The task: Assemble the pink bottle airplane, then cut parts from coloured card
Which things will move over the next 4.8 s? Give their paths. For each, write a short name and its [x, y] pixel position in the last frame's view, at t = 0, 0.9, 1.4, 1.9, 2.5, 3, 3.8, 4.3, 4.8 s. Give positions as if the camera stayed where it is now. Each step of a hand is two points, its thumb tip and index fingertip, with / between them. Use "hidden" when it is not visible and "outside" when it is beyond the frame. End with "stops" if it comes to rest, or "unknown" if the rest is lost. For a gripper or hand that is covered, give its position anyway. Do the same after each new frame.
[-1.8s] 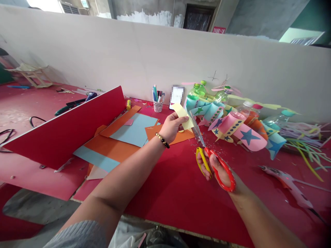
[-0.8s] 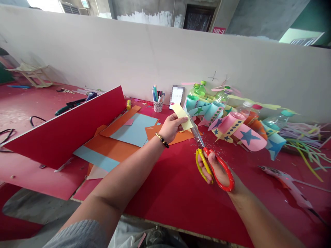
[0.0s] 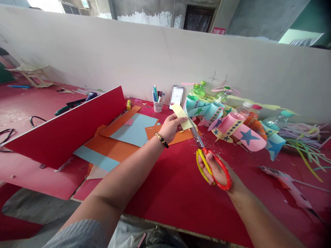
pale yellow card strip: [182, 116] [187, 124] [187, 124] [187, 123] [187, 123] [187, 125] [192, 129] stops
pale yellow card sheet: hidden hidden hidden hidden hidden [180, 136] [189, 140] stops
left hand: [189, 119]/[187, 117] [187, 118]/[186, 117] [188, 119]/[188, 117] [187, 119]/[187, 118] [187, 117]/[186, 117] [184, 113]/[182, 113] [188, 117]/[188, 117] stops

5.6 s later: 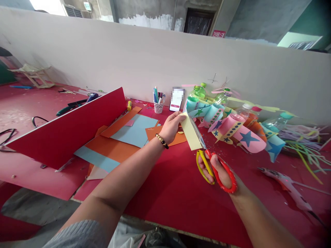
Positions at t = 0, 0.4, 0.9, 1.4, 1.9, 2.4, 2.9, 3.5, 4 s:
red and yellow scissors: [208, 154] [210, 154] [210, 154] [210, 153] [210, 150] [232, 141] [244, 141] [237, 140] [240, 141]
pale yellow card strip: [191, 132] [195, 136] [197, 136] [196, 136] [194, 136] [205, 151] [212, 152] stops
left hand: [187, 116]/[185, 118] [192, 119]/[187, 123] [194, 120]/[188, 123] [193, 120]/[188, 123] [192, 120]/[188, 124] [211, 136]/[202, 139] [213, 153]/[212, 152] [206, 146]/[207, 145] [211, 155]/[204, 151]
right hand: [212, 155]/[201, 164] [212, 156]/[201, 162] [215, 155]/[202, 163] [215, 154]/[203, 164] [210, 154]/[205, 163] [209, 152]/[215, 150] [221, 147]/[225, 146] [217, 147]/[224, 147] [217, 147]/[222, 147]

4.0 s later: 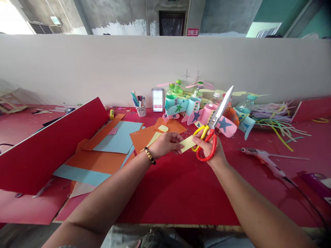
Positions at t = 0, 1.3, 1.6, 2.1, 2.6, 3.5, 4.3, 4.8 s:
red and yellow scissors: [211, 128] [205, 132] [208, 131] [208, 131] [189, 144] [186, 147] stops
pale yellow card strip: [187, 144] [186, 138] [184, 137] [183, 136] [161, 122] [158, 122] [159, 122] [161, 124]
left hand: [187, 147]/[183, 144] [182, 135]/[179, 133] [188, 139]/[186, 141] [189, 139]/[185, 141] [165, 123]/[165, 123] [164, 123]/[164, 123] [163, 124]/[163, 125] [166, 125]/[166, 125]
right hand: [192, 138]/[198, 137] [190, 139]/[199, 136] [191, 139]/[199, 137] [190, 140]/[198, 137] [184, 148]/[184, 151] [184, 148]/[184, 156] [185, 149]/[192, 158] [185, 149]/[186, 156]

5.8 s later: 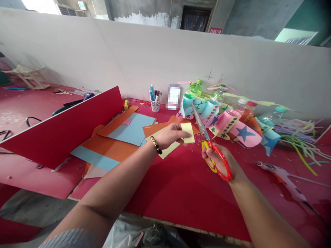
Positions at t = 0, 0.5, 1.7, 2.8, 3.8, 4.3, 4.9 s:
red and yellow scissors: [209, 144] [212, 141] [206, 149] hidden [214, 143] [210, 146] [206, 149]
pale yellow card strip: [188, 132] [195, 153] [179, 120] [182, 127] [190, 128] [180, 119] [181, 121]
left hand: [193, 137]/[192, 137] [194, 158]/[191, 157] [182, 120]/[176, 122] [188, 127]/[182, 128] [194, 132]/[191, 132] [184, 122]/[180, 123] [184, 123]/[180, 124]
right hand: [207, 148]/[205, 153] [202, 153]/[209, 147] [203, 152]/[203, 158] unknown

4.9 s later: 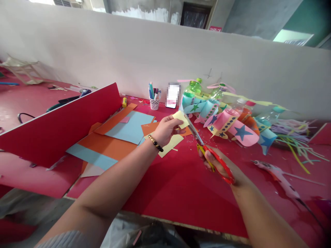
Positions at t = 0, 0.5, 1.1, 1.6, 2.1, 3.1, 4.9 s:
red and yellow scissors: [205, 148] [205, 148] [204, 149] [204, 148] [203, 148] [227, 137] [205, 148]
pale yellow card strip: [181, 119] [180, 119] [180, 122] [183, 126] [184, 126] [203, 144] [179, 124]
left hand: [184, 122]/[179, 123] [184, 122]/[178, 124] [180, 115]/[175, 120] [183, 119]/[180, 123] [184, 119]/[180, 123] [203, 136]/[199, 141] [182, 119]/[177, 121]
right hand: [205, 150]/[202, 158] [207, 150]/[207, 160] [205, 151]/[206, 159] [204, 151]/[203, 159] [205, 151]/[204, 158] [206, 144]/[214, 144] [206, 152]/[202, 156]

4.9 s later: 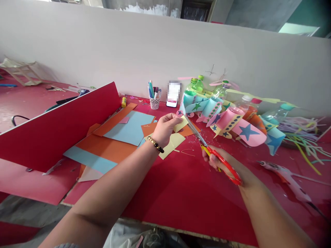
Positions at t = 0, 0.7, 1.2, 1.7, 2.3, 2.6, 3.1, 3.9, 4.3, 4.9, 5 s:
red and yellow scissors: [209, 149] [210, 150] [212, 149] [212, 152] [219, 161] [219, 161] [219, 161] [219, 161] [219, 161] [212, 152] [212, 152]
pale yellow card strip: [180, 124] [181, 125] [188, 128] [193, 132] [207, 142] [206, 142] [204, 144] [203, 143] [196, 152] [186, 128] [183, 126]
left hand: [184, 119]/[178, 121] [184, 119]/[179, 122] [189, 123]/[186, 127] [195, 127]/[191, 131] [204, 142]/[201, 142] [204, 143]/[198, 144] [205, 147]/[200, 147] [196, 140]/[192, 141] [204, 147]/[199, 148] [187, 126]/[182, 130] [184, 125]/[180, 128]
right hand: [210, 154]/[206, 158] [208, 155]/[214, 160] [213, 155]/[215, 151] [212, 155]/[215, 152] [211, 141]/[212, 144] [212, 139]/[213, 143] [212, 140]/[214, 143] [210, 144]/[209, 143] [203, 148]/[202, 145] [217, 159]/[215, 153] [219, 159]/[215, 152]

